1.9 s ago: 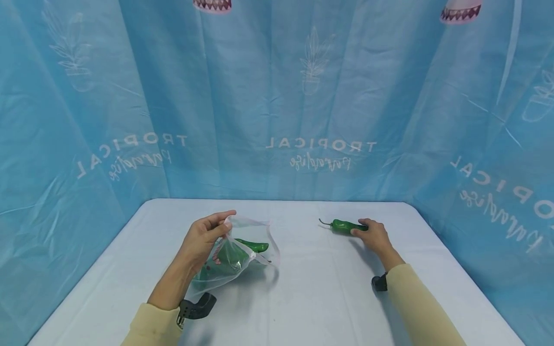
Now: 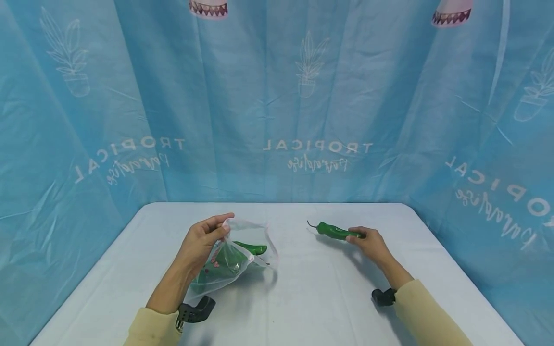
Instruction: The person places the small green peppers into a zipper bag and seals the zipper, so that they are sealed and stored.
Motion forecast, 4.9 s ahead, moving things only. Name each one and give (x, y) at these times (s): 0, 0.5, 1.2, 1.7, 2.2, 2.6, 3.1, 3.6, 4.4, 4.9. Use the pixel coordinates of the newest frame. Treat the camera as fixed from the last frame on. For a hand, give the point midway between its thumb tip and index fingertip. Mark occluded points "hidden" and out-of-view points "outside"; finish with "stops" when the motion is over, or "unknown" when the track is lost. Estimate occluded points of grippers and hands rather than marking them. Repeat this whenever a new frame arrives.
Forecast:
small green pepper: (336, 233) (326, 239) (297, 248) (272, 248) (259, 246) (251, 248) (242, 248) (240, 247) (233, 241) (233, 241)
left hand: (227, 220) (227, 221) (227, 220) (228, 220) (229, 220) (229, 220) (227, 220) (226, 217) (220, 204) (219, 204)
right hand: (341, 233) (333, 239) (306, 246) (282, 245) (267, 244) (255, 245) (247, 244) (259, 236) (274, 233) (275, 234)

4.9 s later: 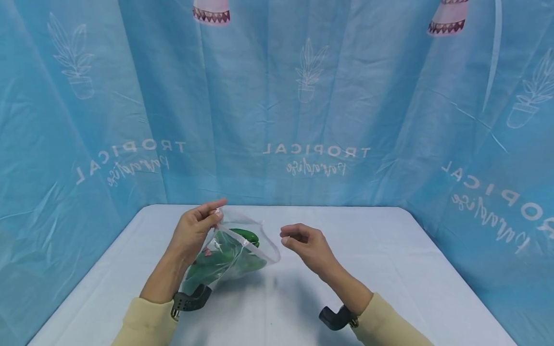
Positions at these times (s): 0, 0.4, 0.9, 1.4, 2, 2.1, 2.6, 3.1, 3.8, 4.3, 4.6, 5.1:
clear zipper bag with peppers: (227, 252) (227, 258) (212, 267) (213, 270) (214, 271) (213, 274) stops
left hand: (220, 205) (230, 215) (241, 229) (251, 241) (252, 249) (251, 253) (245, 284) (255, 317) (262, 330) (264, 326) (262, 321) (264, 314)
right hand: (275, 236) (269, 240) (275, 243) (280, 246) (284, 252) (284, 254) (285, 261) (276, 280) (265, 310) (263, 311) (261, 307) (258, 306)

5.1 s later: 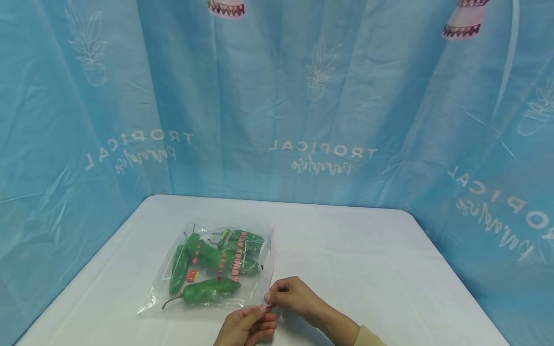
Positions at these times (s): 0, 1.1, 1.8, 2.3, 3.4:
left hand: (266, 307) (262, 309) (258, 306) (262, 317) (268, 326)
right hand: (260, 299) (260, 285) (255, 271) (265, 248) (279, 230)

